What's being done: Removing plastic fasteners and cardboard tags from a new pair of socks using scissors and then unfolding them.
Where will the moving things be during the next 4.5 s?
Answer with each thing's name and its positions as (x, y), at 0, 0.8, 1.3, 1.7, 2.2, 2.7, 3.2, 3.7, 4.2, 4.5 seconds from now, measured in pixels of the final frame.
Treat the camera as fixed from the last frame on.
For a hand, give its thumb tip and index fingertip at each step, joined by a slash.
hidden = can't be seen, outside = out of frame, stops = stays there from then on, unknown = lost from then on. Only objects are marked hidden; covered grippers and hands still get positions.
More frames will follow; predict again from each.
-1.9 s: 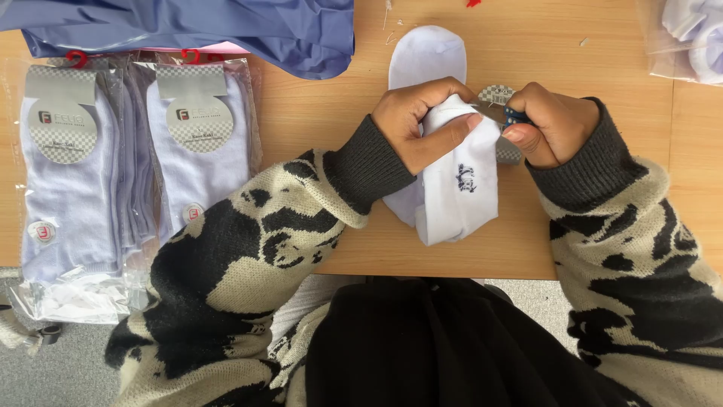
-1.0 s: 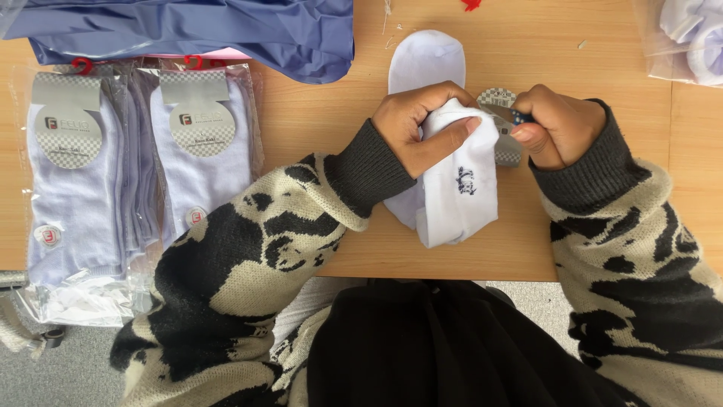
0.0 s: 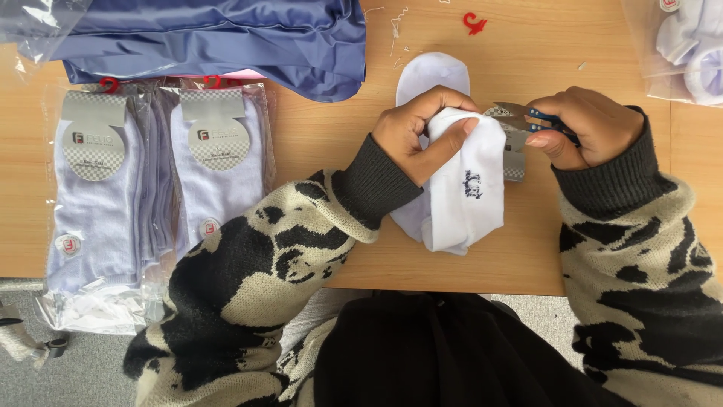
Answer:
blue-handled thread snips: (534, 121) (519, 133) (520, 133) (521, 133) (534, 128) (531, 127) (531, 127) (551, 114) (553, 113) (537, 126)
left hand: (472, 123)/(475, 117) (475, 134)/(481, 121) (477, 137)/(482, 126) (478, 136)/(482, 125) (476, 132)/(482, 123) (474, 129)/(481, 118) (474, 131)/(480, 120) (474, 133)/(481, 123) (471, 129)/(470, 102) (474, 129)/(474, 107)
right hand: (532, 133)/(533, 115) (514, 145)/(521, 127) (515, 148)/(523, 124) (513, 145)/(525, 127) (533, 138)/(536, 125) (527, 136)/(533, 126) (525, 135)/(535, 128) (547, 119)/(553, 117) (556, 122)/(534, 109) (534, 137)/(536, 122)

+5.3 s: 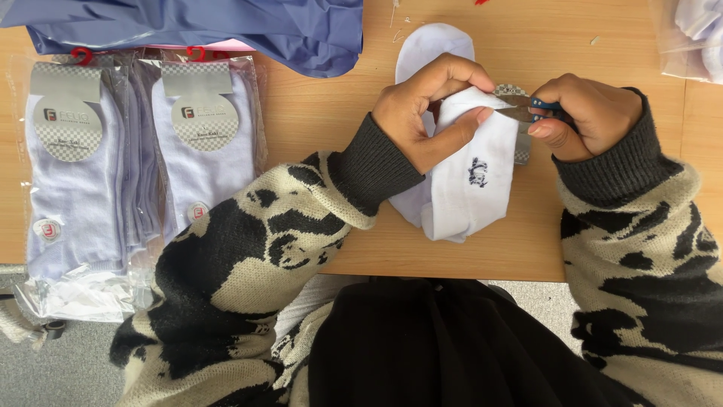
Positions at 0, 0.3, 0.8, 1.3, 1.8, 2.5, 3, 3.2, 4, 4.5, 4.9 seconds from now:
white sock with dark logo: (471, 170) (471, 171) (471, 171) (463, 161) (466, 160) (468, 186) (466, 187) (464, 188) (459, 176) stops
blue-handled thread snips: (538, 110) (537, 111) (559, 104) (552, 105) (565, 102) (587, 102) (584, 101) (590, 96) (527, 128) stops
left hand: (485, 114)/(485, 91) (484, 116)/(487, 92) (485, 117)/(487, 92) (439, 92)/(492, 86) (455, 92)/(440, 102) (492, 132)/(486, 115) (492, 122)/(494, 134) (488, 123)/(502, 124) (474, 116)/(487, 100) (477, 121)/(493, 107) (481, 122)/(495, 108)
right hand: (534, 124)/(537, 107) (533, 124)/(540, 107) (565, 111)/(555, 107) (553, 113)/(555, 107) (566, 107)/(564, 105) (510, 123)/(553, 103) (511, 118)/(554, 105) (513, 111)/(561, 98) (532, 141)/(523, 146) stops

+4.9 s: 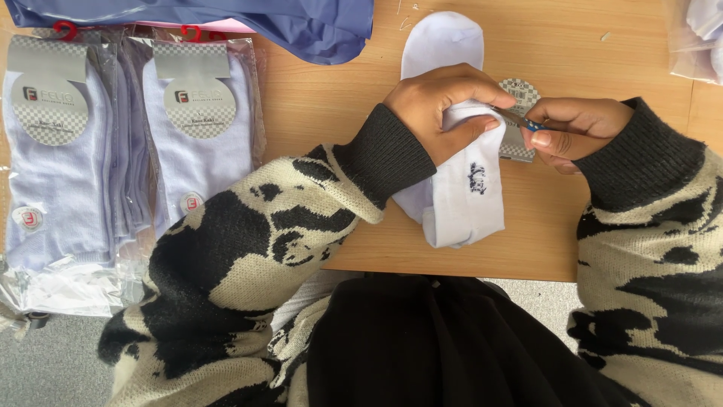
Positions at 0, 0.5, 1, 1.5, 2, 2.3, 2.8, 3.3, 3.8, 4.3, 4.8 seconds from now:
white sock with dark logo: (469, 177) (470, 178) (470, 181) (470, 182) (479, 180) (500, 165) (491, 166) (488, 174) (487, 178) (478, 184) (479, 182)
blue-handled thread snips: (531, 125) (531, 125) (527, 128) (527, 129) (666, 66) (643, 61) (631, 126) (622, 84) (639, 67) (658, 54) (597, 137)
left hand: (494, 116)/(510, 102) (495, 117)/(510, 103) (500, 123)/(517, 105) (502, 125)/(519, 107) (517, 137)/(498, 32) (511, 126)/(503, 69) (485, 131)/(484, 103) (504, 142)/(504, 104) (506, 131)/(540, 133) (495, 144)/(528, 116) (489, 149)/(528, 106)
right hand: (535, 139)/(530, 148) (532, 137)/(530, 149) (531, 142)/(528, 151) (531, 140)/(530, 153) (630, 107)/(632, 84) (543, 85)/(597, 93) (535, 147)/(599, 125) (573, 108)/(525, 104) (544, 100)/(600, 81) (558, 87)/(566, 116) (609, 143)/(594, 164)

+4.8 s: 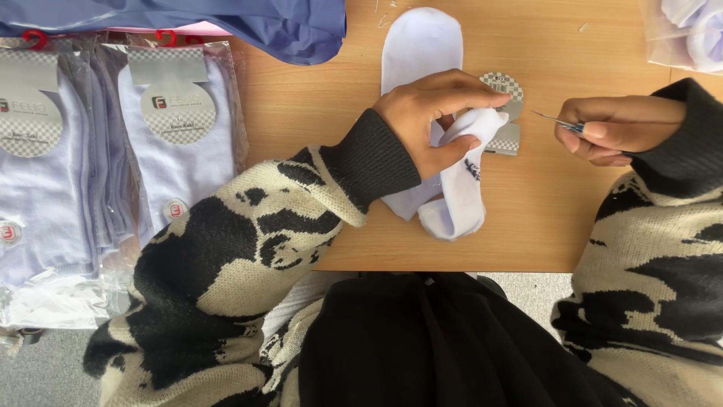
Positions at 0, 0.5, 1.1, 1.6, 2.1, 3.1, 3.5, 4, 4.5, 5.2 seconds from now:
white sock with dark logo: (462, 176) (464, 178) (465, 179) (465, 178) (464, 179) (467, 164) stops
blue-handled thread snips: (577, 128) (538, 124) (529, 127) (527, 126) (533, 127) (538, 105) (536, 105) (531, 109) stops
left hand: (471, 143)/(505, 99) (474, 146)/(506, 104) (475, 150)/(510, 106) (477, 149)/(511, 106) (472, 152)/(512, 97) (494, 115)/(493, 96) (495, 114)/(491, 101) stops
right hand: (588, 134)/(576, 155) (548, 127)/(540, 147) (539, 133)/(534, 148) (535, 133)/(536, 146) (543, 134)/(541, 146) (527, 121)/(546, 106) (529, 121)/(540, 107) (525, 122)/(535, 108) (522, 123)/(534, 109) (528, 124)/(540, 109)

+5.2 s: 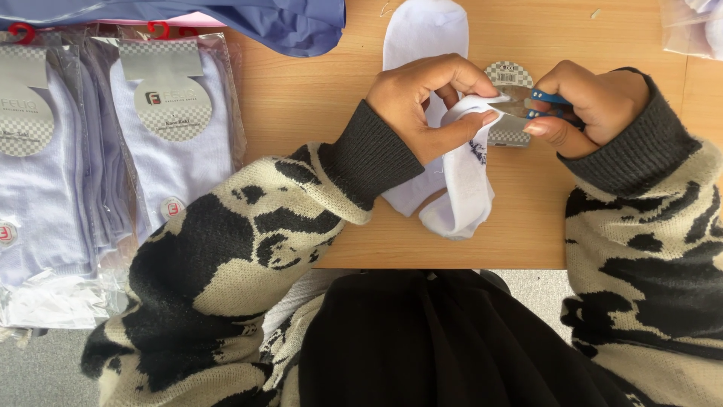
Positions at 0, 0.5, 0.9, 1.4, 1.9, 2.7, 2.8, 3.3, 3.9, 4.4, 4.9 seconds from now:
blue-handled thread snips: (535, 104) (531, 104) (532, 105) (550, 95) (534, 103) (613, 71) (600, 71) (662, 25) (628, 44) (609, 58) (536, 94)
left hand: (494, 114)/(491, 99) (493, 112)/(490, 100) (491, 115)/(488, 100) (495, 116)/(491, 101) (487, 114)/(489, 98) (495, 129)/(472, 86) (503, 128)/(474, 87) (494, 131)/(483, 92) (493, 129)/(484, 94) (488, 118)/(468, 74) (489, 111)/(461, 70)
right hand: (531, 120)/(544, 103) (524, 118)/(537, 104) (526, 119)/(539, 103) (544, 112)/(555, 96) (528, 119)/(543, 100) (519, 133)/(577, 89) (561, 128)/(569, 99) (627, 59)/(620, 72) (587, 109)/(589, 82) (596, 70)/(598, 74) (522, 117)/(540, 98)

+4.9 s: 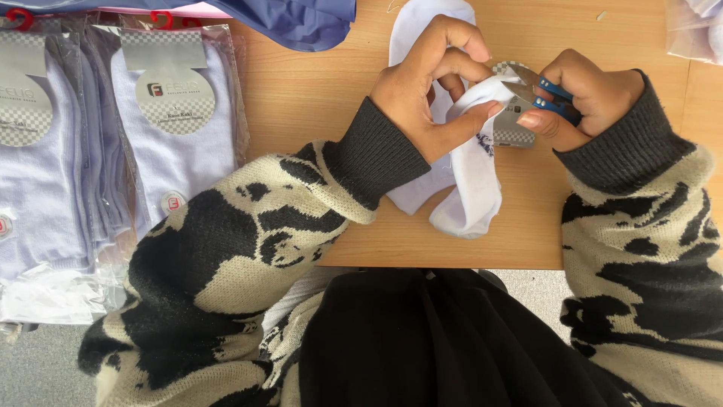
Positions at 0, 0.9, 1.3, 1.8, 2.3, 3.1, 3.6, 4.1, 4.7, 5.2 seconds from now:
blue-handled thread snips: (542, 94) (538, 96) (549, 90) (540, 98) (537, 100) (541, 99) (536, 100) (537, 100) (577, 70) (607, 75)
left hand: (499, 109)/(473, 66) (501, 111)/(478, 68) (500, 112)/(477, 64) (498, 116)/(480, 69) (498, 116)/(484, 71) (497, 115)/(483, 70) (497, 115)/(481, 68) (501, 117)/(481, 68) (498, 120)/(481, 71) (498, 116)/(486, 76)
right hand: (528, 117)/(546, 98) (519, 111)/(540, 101) (535, 108)/(546, 95) (527, 119)/(539, 102) (521, 119)/(537, 103) (528, 116)/(542, 105) (524, 121)/(540, 102) (528, 122)/(535, 110) (568, 88)/(566, 88) (532, 95)/(511, 90)

